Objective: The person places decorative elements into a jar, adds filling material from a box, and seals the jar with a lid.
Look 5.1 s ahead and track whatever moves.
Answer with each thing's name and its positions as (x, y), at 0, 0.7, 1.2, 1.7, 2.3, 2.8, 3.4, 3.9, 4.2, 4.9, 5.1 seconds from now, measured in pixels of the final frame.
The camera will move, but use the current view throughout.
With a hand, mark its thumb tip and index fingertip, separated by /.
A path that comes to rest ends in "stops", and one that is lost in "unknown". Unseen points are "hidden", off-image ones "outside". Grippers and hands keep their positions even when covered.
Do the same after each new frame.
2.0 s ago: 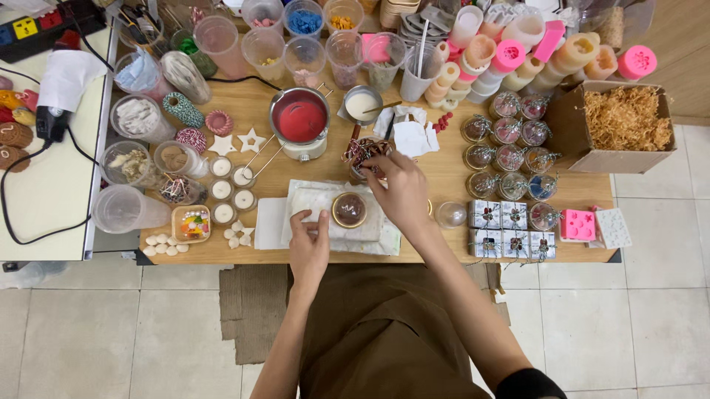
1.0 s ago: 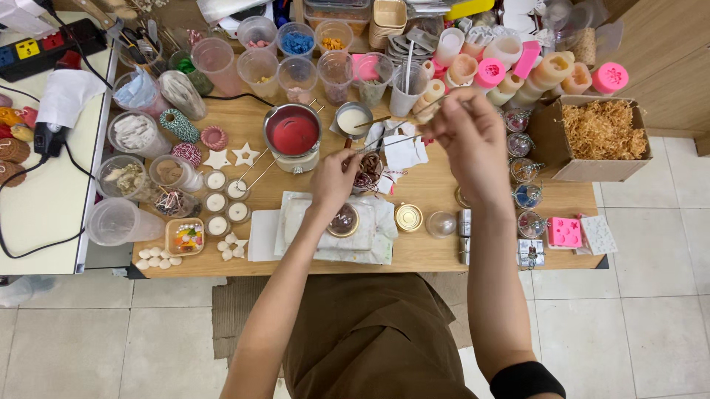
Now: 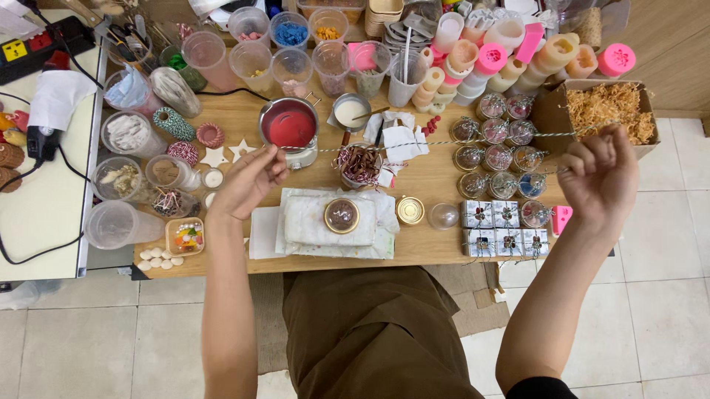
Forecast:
green and white twine piece: (427, 143) (472, 193) (460, 173) (446, 208) (396, 228) (361, 237) (364, 230) (350, 247) (349, 248) stops
left hand: (273, 150)/(283, 157) (416, 217)/(428, 225) (415, 226)/(424, 236) (397, 247)/(396, 262) (329, 270)/(329, 279) (348, 240)/(342, 216) (319, 217)/(312, 206) (317, 219)/(301, 203) (317, 218)/(302, 202) (336, 214)/(341, 191) (339, 233)/(348, 198)
right hand: (624, 127)/(615, 138) (540, 115)/(535, 116) (547, 119)/(542, 123) (549, 130)/(540, 152) (457, 178)/(462, 195) (362, 236)/(369, 236) (362, 205)/(364, 202) (348, 229)/(348, 193) (346, 238)/(341, 189) (347, 247)/(338, 192) (353, 252)/(339, 199)

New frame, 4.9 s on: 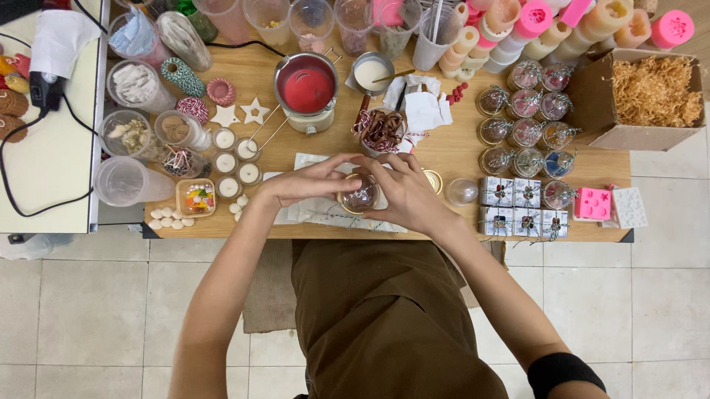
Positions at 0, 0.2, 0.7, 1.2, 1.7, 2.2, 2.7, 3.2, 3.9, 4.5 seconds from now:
clear domed jar with gold base: (358, 193) (363, 198) (368, 197) (378, 200) (362, 181) (350, 167) (359, 170) (362, 173) (371, 202) (374, 209)
green and white twine piece: (357, 217) (362, 217) (369, 200) (380, 194) (364, 197) (361, 200) (362, 201) (362, 197) (372, 204) (377, 207)
left hand: (355, 184)/(359, 159) (357, 203)/(367, 167) (363, 202)/(368, 182) (376, 204)/(372, 190) (360, 184)/(353, 168) (347, 175)/(338, 157) (354, 177)/(348, 159) (358, 180)/(349, 161) (368, 206)/(365, 190) (374, 210)/(368, 198)
right hand: (364, 218)/(358, 160) (371, 224)/(360, 167) (382, 220)/(372, 168) (392, 197)/(381, 180) (376, 220)/(372, 210) (378, 239)/(370, 229) (368, 246)/(358, 239) (374, 228)/(365, 218) (395, 205)/(395, 210) (394, 193)/(398, 210)

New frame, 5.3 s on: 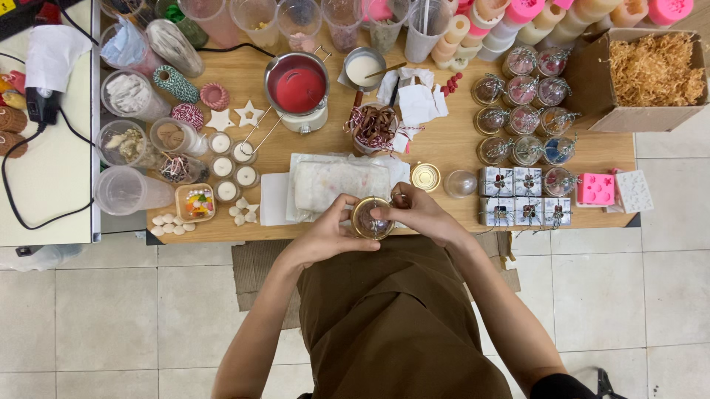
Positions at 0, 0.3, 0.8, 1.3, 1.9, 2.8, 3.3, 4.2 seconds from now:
clear domed jar with gold base: (373, 217) (374, 217) (368, 218) (359, 203) (353, 189) stops
green and white twine piece: (374, 219) (375, 221) (367, 220) (358, 206) (352, 191) stops
left hand: (376, 245)/(365, 206) (363, 242)/(366, 224) (348, 213)/(348, 214) (336, 190)/(336, 203) (329, 185)/(322, 183) (329, 183)/(322, 175) (321, 190)/(318, 190) (328, 190)/(320, 173)
right hand: (376, 212)/(394, 207) (379, 211)/(399, 207) (375, 218)/(394, 214) (362, 204)/(382, 194) (351, 190)/(374, 177) (386, 183)/(392, 169) (352, 210)/(347, 173) (364, 216)/(356, 159)

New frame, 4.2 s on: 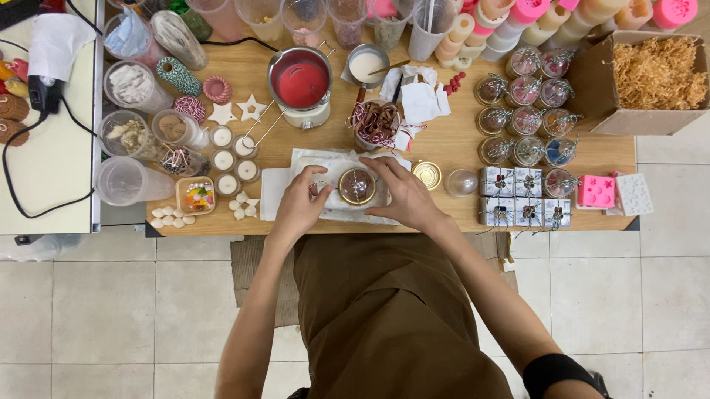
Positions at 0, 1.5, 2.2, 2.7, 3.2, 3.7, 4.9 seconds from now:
green and white twine piece: (356, 186) (358, 187) (360, 174) (365, 165) (365, 176) (368, 174) (357, 185)
left hand: (331, 188)/(324, 171) (315, 166)/(317, 176) (365, 176)/(367, 161) (358, 168)/(362, 160) (359, 177)/(354, 173) (361, 183)/(360, 178) (320, 205)/(322, 199)
right hand: (367, 214)/(361, 158) (423, 163)/(423, 153) (372, 171)/(364, 158) (373, 163)/(374, 158) (382, 155)/(375, 129) (378, 163)/(376, 166) (374, 181)/(369, 166)

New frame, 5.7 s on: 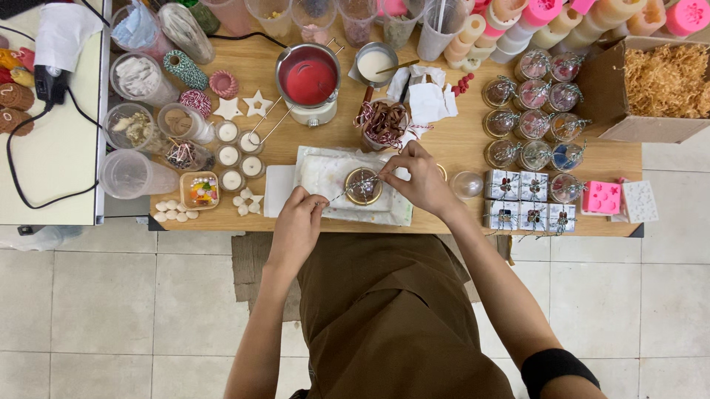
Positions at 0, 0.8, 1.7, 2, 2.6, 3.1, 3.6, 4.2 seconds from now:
left hand: (322, 205)/(325, 201) (348, 216)/(341, 198) (359, 193)/(355, 196) (358, 179)/(362, 177) (367, 180)/(367, 175) (374, 185)/(366, 173) (360, 198)/(351, 185) (357, 173)/(363, 175)
right hand: (383, 178)/(385, 173) (387, 184)/(388, 177) (383, 177)/(377, 169) (381, 173)/(375, 166) (378, 174)/(373, 169) (376, 177)/(370, 172) (389, 175)/(383, 170) (386, 175)/(383, 169)

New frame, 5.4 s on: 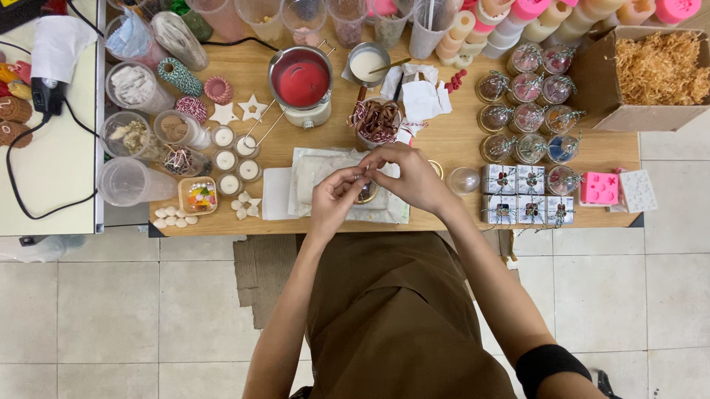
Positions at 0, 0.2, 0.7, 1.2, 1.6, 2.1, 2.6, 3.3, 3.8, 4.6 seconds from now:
left hand: (362, 183)/(364, 171) (366, 185)/(366, 175) (361, 182)/(364, 179) (358, 177)/(356, 173) (363, 179)/(358, 177) (366, 184)/(360, 183) (362, 184)/(357, 186) (358, 188)/(357, 186) (349, 194)/(345, 197) (352, 202)/(342, 192)
right hand: (372, 177)/(365, 167) (368, 178)/(362, 168) (367, 180)/(359, 172) (368, 171)/(366, 170) (372, 175)/(372, 174) (373, 183)/(376, 173) (371, 187)/(370, 177) (371, 181)/(367, 176) (380, 177)/(383, 175) (385, 178)/(379, 164)

